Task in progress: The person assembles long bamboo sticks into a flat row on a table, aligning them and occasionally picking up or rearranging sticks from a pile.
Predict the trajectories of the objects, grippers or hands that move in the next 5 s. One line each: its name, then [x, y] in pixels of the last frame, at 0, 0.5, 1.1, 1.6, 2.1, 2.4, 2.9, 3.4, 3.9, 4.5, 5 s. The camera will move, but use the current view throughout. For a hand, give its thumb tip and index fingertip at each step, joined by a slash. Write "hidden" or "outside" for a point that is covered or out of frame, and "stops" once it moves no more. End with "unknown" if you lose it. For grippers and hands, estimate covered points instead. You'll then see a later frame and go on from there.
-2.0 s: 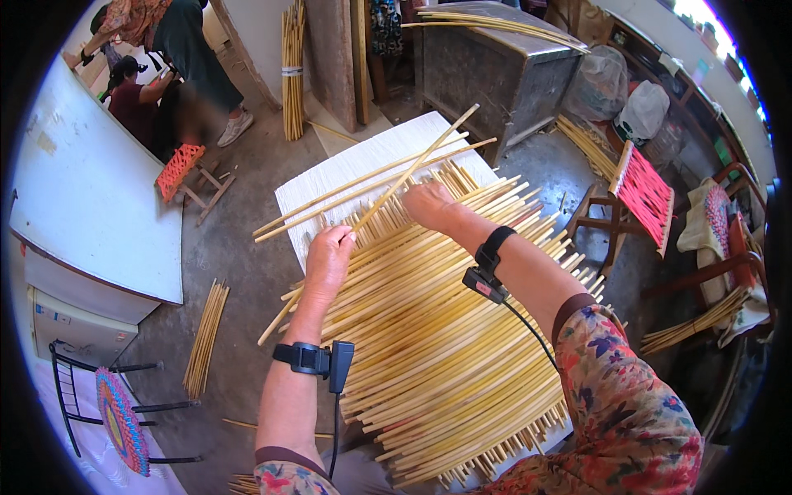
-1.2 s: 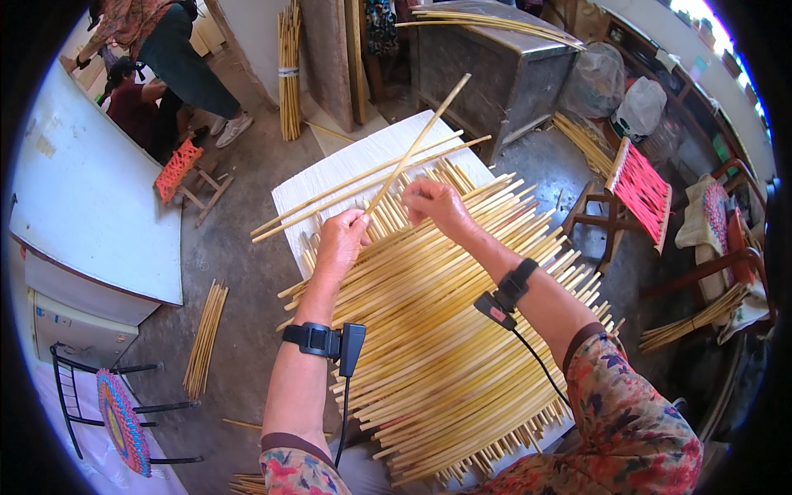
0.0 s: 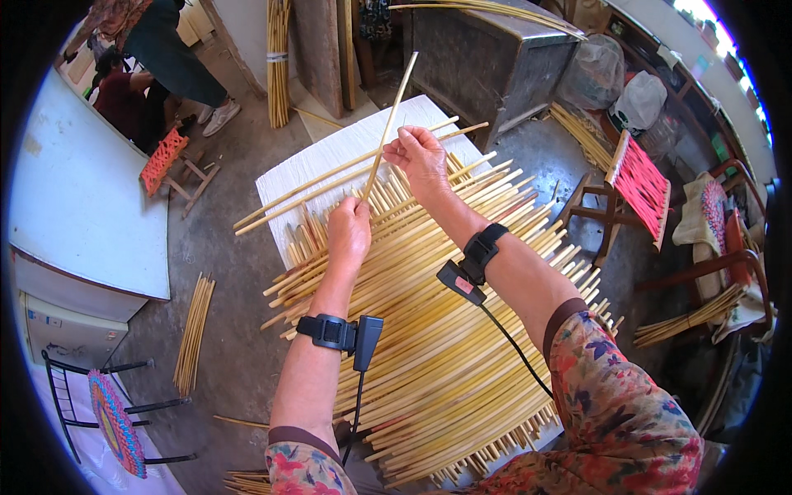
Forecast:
long bamboo stick: [366, 194] [375, 191] [388, 195] [388, 202] [389, 207] [390, 214] [381, 204] [387, 193] [389, 198] stops
needle with thread: hidden hidden hidden hidden [387, 129] [387, 131] [396, 158] [406, 189] [390, 205] [387, 206] [394, 209]
left hand: [365, 200]/[364, 208] [372, 200]/[378, 207] [388, 200]/[389, 210] [385, 205]/[384, 220] [386, 212]/[383, 226] [389, 218]/[386, 227] [378, 208]/[378, 222] [381, 201]/[382, 211] [385, 201]/[391, 211] stops
right hand: [403, 130]/[400, 131] [399, 124]/[398, 126] [392, 137]/[389, 138] [381, 136]/[380, 139] [384, 131]/[384, 134] [385, 134]/[385, 136] [397, 151]/[394, 159] [409, 198]/[408, 198] [403, 216]/[397, 205] [400, 215]/[394, 208] [404, 217]/[402, 216]

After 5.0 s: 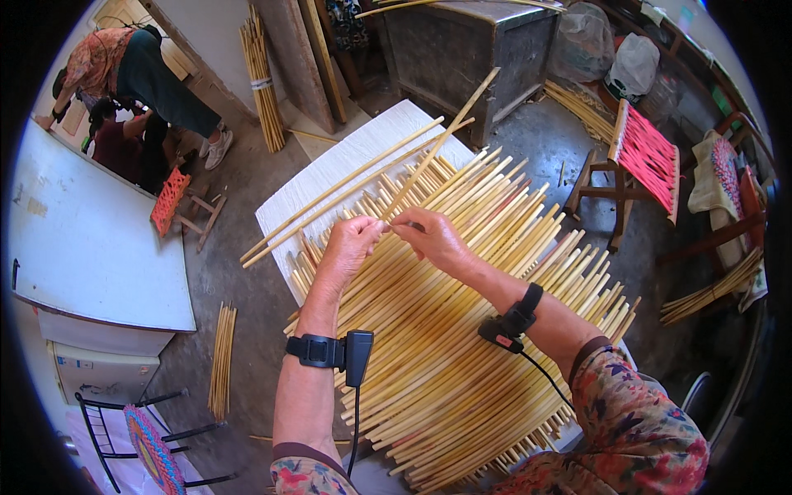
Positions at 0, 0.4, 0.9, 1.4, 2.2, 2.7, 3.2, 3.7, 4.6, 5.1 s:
long bamboo stick: [384, 218] [376, 218] [372, 212] [381, 209] [393, 217] [398, 220] [393, 216] [394, 209] [402, 214] [402, 220]
needle with thread: [389, 224] [396, 228] [426, 203] [395, 223] [398, 226] hidden hidden hidden [373, 162] [363, 112]
right hand: [399, 231]/[398, 230] [408, 235]/[406, 230] [440, 202]/[430, 203] [404, 227]/[403, 226] [408, 227]/[402, 232] [405, 220]/[400, 230] [393, 216]/[396, 228] [405, 218]/[415, 221] [375, 172]/[372, 183] [367, 119]/[364, 128]

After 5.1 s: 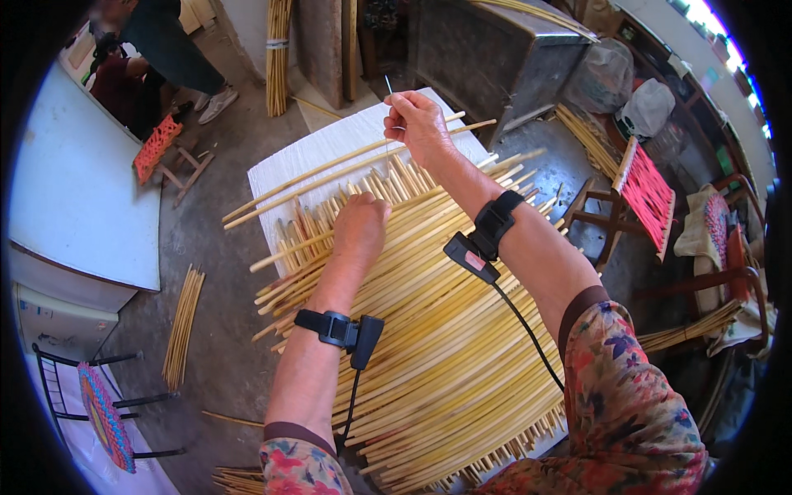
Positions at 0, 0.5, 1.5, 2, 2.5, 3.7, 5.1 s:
long bamboo stick: [396, 208] [393, 210] [383, 218] [383, 218] [383, 218] hidden hidden
long bamboo stick: [356, 168] [356, 168] [356, 168] [356, 168] [356, 168] [356, 168] [362, 206]
needle with thread: [389, 87] [372, 107] hidden hidden hidden hidden hidden
left hand: [387, 212]/[383, 212] [402, 224]/[398, 199] [409, 233]/[401, 209] [405, 234]/[401, 209] [401, 234]/[398, 213] [354, 212]/[353, 209] [326, 224]/[332, 215]
right hand: [392, 95]/[386, 103] [379, 113]/[371, 121] [416, 124]/[408, 129] [410, 179]/[407, 181] [397, 189]/[397, 189] [401, 191]/[400, 191] [390, 198]/[393, 198]

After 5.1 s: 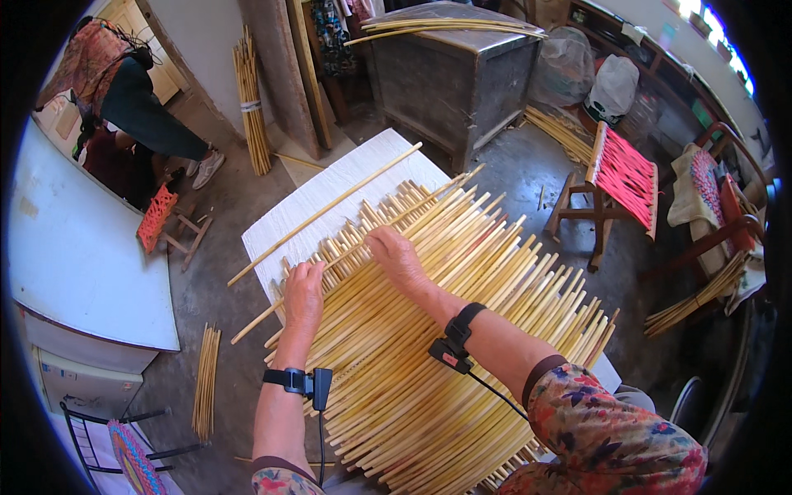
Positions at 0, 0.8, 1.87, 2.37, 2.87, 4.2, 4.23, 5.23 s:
long bamboo stick: [349, 252] [360, 257] [366, 255] [368, 251] [340, 232] [316, 244] [319, 245] [356, 247]
left hand: [318, 275]/[321, 266] [334, 282]/[331, 272] [351, 266]/[351, 267] [355, 259]/[355, 261] [328, 249]/[325, 248] [314, 249]/[311, 247] [317, 250]/[314, 248] [356, 268]/[359, 257]

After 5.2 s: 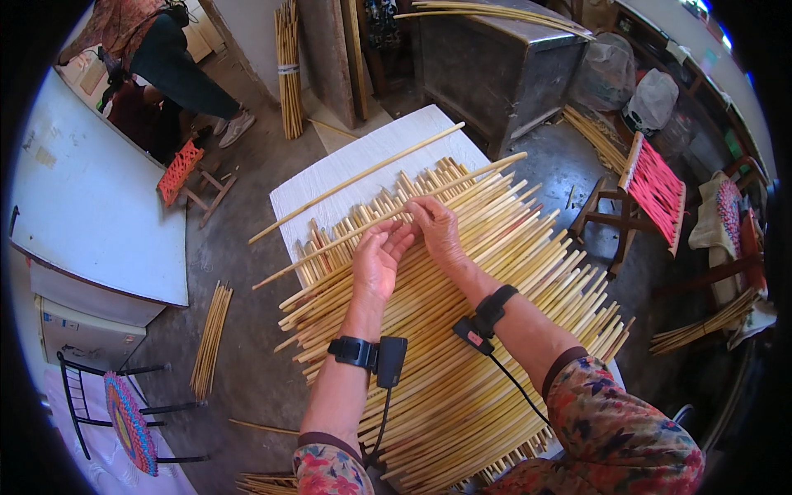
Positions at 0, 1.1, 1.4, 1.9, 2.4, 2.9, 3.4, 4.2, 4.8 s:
long bamboo stick: [390, 217] [394, 229] stops

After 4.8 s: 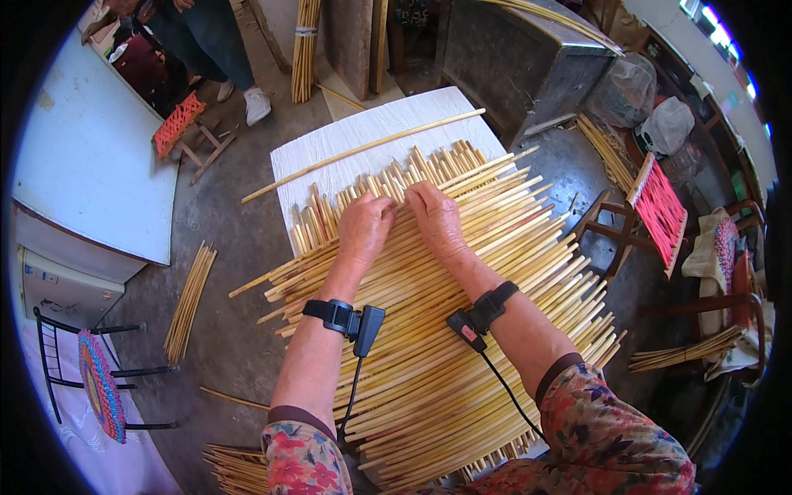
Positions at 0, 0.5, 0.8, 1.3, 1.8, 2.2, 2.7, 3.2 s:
long bamboo stick: [392, 210] [392, 209] [394, 208] [383, 198] [379, 202] [381, 206] [378, 205] [371, 204]
left hand: [394, 213]/[393, 207] [396, 213]/[393, 205] [399, 209]/[396, 206] [385, 199]/[380, 196] [378, 202]/[378, 202] stops
right hand: [410, 195]/[413, 193] [410, 195]/[413, 193] [418, 188]/[417, 189] [421, 180]/[421, 179] [412, 212]/[411, 205] [402, 218]/[396, 208] [396, 223]/[389, 209] [393, 224]/[383, 209]

